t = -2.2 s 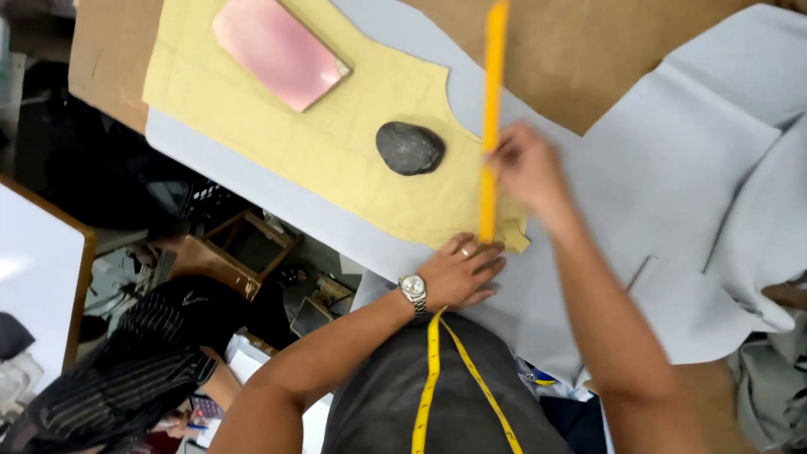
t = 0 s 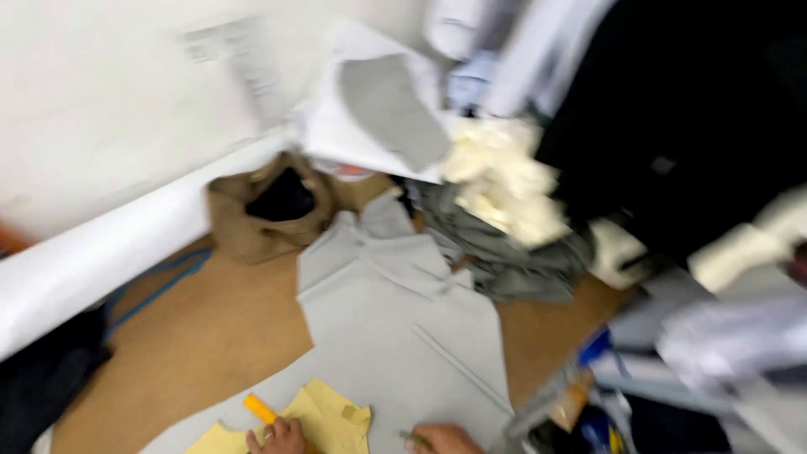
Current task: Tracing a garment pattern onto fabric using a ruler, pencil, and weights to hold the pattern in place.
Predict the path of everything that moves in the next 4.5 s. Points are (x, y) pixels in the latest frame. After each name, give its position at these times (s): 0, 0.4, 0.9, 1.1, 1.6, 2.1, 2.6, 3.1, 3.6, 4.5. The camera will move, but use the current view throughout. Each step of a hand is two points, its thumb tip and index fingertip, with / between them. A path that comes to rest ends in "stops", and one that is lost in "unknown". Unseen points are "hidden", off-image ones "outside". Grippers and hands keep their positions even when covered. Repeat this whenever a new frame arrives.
yellow-orange ruler: (285, 430) (306, 418) (287, 427) (287, 427) (287, 427) (287, 427) (287, 427) (300, 424) (304, 425) (338, 395)
green pencil: (417, 439) outside hidden hidden hidden hidden hidden (359, 428) (360, 406) (377, 381)
left hand: (286, 427)/(291, 427) (319, 421)/(316, 416) outside outside outside (441, 449)/(427, 436) (391, 450)/(388, 448) (335, 435)/(299, 410) (344, 448)/(303, 413) (370, 417)/(331, 386)
right hand: (412, 442)/(419, 447) outside outside outside outside outside (405, 445)/(410, 444) (364, 427)/(346, 420) (357, 414)/(348, 404) (378, 393)/(373, 382)

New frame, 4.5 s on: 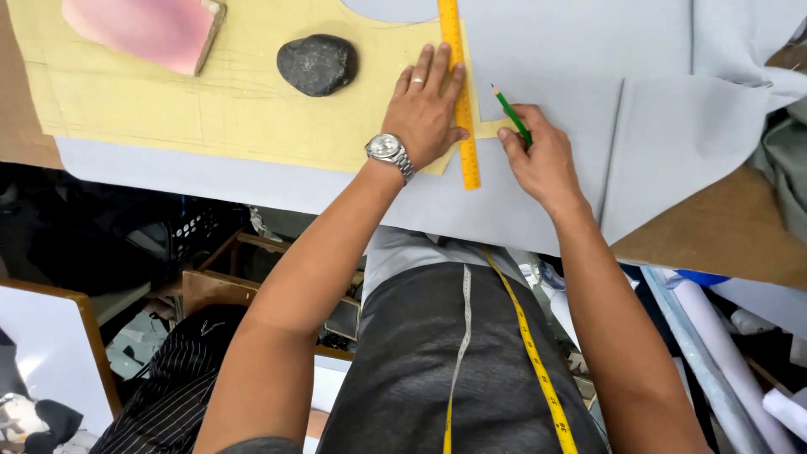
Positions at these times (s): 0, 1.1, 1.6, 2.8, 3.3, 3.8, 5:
green pencil: (513, 116) (483, 39) (483, 37) (528, 98) (510, 111) (495, 101) (469, 143)
left hand: (467, 135)/(461, 64) (474, 132)/(461, 58) (475, 132)/(460, 54) (478, 129)/(463, 53) (477, 133)/(463, 55) (474, 132)/(460, 53) (423, 112)/(435, 93)
right hand: (504, 130)/(507, 111) (492, 53)/(488, 43) (492, 51)/(486, 42) (530, 116)/(534, 114) (511, 131)/(518, 127) (499, 119)/(500, 105) (465, 167)/(480, 148)

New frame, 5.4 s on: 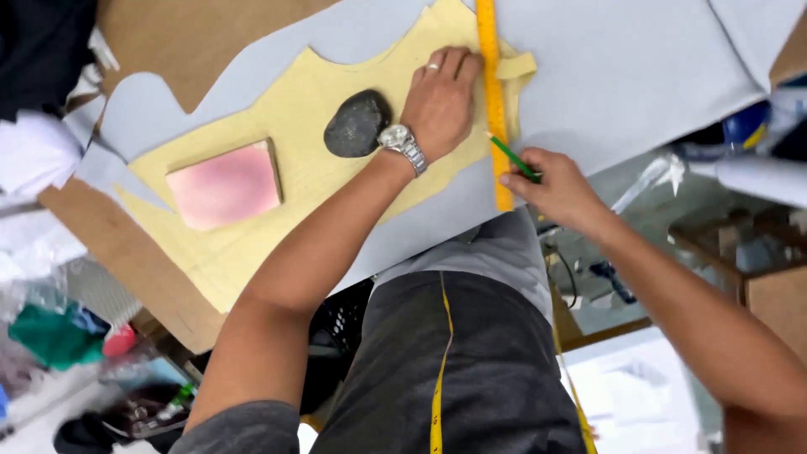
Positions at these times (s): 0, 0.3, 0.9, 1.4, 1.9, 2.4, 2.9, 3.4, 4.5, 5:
yellow-orange ruler: (493, 95) (474, 99) (479, 94) (470, 126) (461, 138) (452, 148) (459, 132) stops
green pencil: (514, 158) (518, 128) (548, 98) (520, 93) (534, 72) (539, 61) (537, 67) (551, 88) (528, 104) (524, 106)
left hand: (464, 93)/(481, 59) (481, 103)/(482, 64) (482, 126)/(485, 71) (472, 146)/(493, 89) (465, 161)/(488, 99) (456, 159)/(480, 114) (466, 138)/(486, 95) (476, 143)/(494, 83) (469, 134)/(494, 69) (472, 137)/(499, 73)
right hand: (508, 173)/(520, 180) (514, 149)/(519, 140) (548, 114)/(554, 109) (523, 111)/(520, 110) (525, 86)/(521, 71) (537, 83)/(531, 67) (530, 89)/(533, 61) (550, 117)/(555, 103) (531, 124)/(533, 104) (528, 123)/(530, 103)

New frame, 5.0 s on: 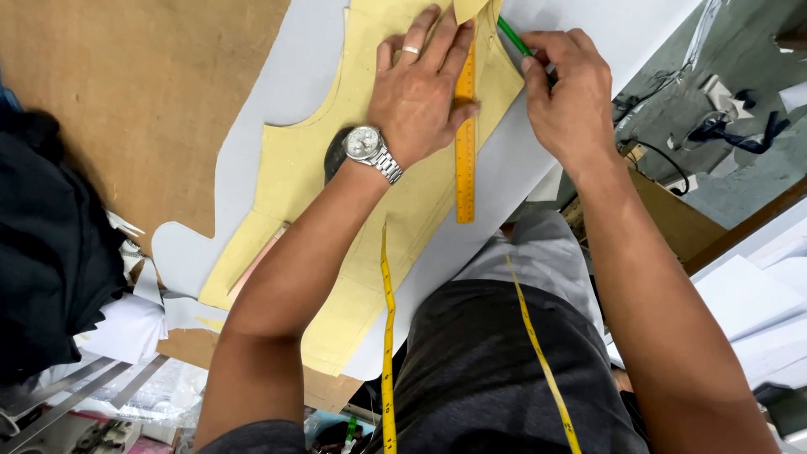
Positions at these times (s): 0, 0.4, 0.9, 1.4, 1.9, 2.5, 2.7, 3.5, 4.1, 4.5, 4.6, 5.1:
yellow-orange ruler: (465, 108) (471, 109) (471, 109) (470, 108) (470, 107) (491, 99) (498, 101) (518, 105) (531, 108) (533, 117) (517, 118) (503, 159)
green pencil: (518, 43) (520, 42) (517, 41) (514, 43) (522, 59) (527, 57) (527, 55) (536, 61) (558, 83) (610, 124) (584, 157) (545, 229)
left hand: (477, 107)/(469, 24) (483, 109)/(478, 7) (481, 106)/(472, 9) (480, 103)/(470, 19) (480, 102)/(470, 19) (507, 95)/(469, 21) (519, 96)/(475, 17) (539, 89)/(476, 28) (544, 90)/(477, 34) (516, 102)/(464, 48) (473, 115)/(449, 73) (443, 107)/(453, 72)
right hand: (533, 60)/(524, 36) (535, 61)/(525, 37) (532, 60)/(520, 38) (525, 61)/(515, 36) (536, 68)/(526, 48) (546, 66)/(530, 49) (548, 63)/(531, 46) (565, 65)/(544, 53) (585, 82)/(563, 73) (600, 158)/(610, 146) (580, 182)/(588, 178) (512, 246)/(519, 254)

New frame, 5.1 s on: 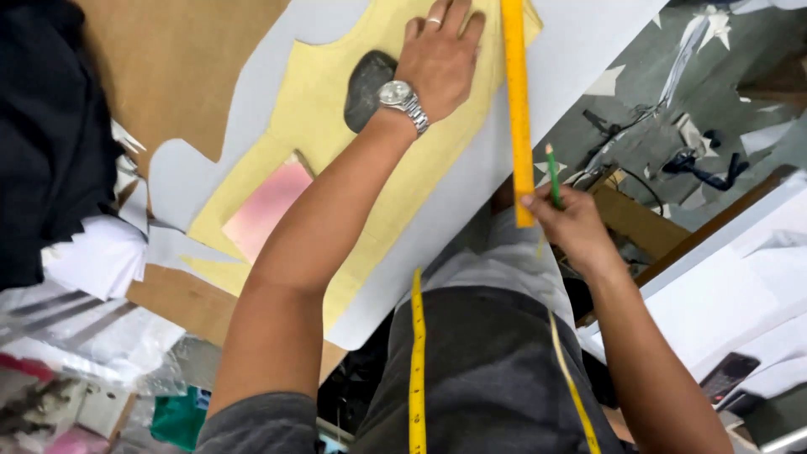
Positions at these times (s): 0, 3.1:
yellow-orange ruler: (518, 106) (465, 110)
green pencil: (554, 178) (490, 130)
left hand: (466, 51)/(480, 17) (471, 123)/(490, 61)
right hand: (520, 195)/(526, 205) (486, 133)/(496, 115)

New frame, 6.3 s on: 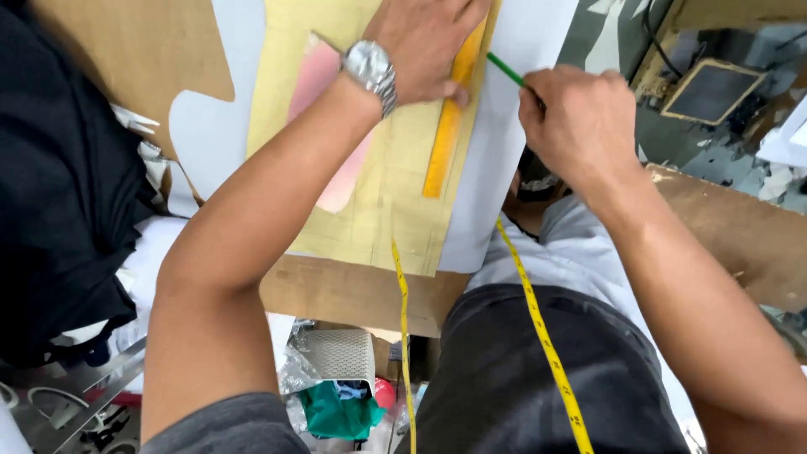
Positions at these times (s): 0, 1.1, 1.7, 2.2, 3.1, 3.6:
yellow-orange ruler: hidden (435, 195) (436, 203) (436, 206) (450, 195) (394, 218)
green pencil: (513, 76) (490, 158) (488, 160) (453, 266) (551, 241) (537, 82)
right hand: (532, 90)/(535, 102) (508, 170)/(514, 176) (502, 172)/(504, 169) (462, 288)/(469, 279) (584, 257)/(574, 248) (564, 71)/(546, 73)

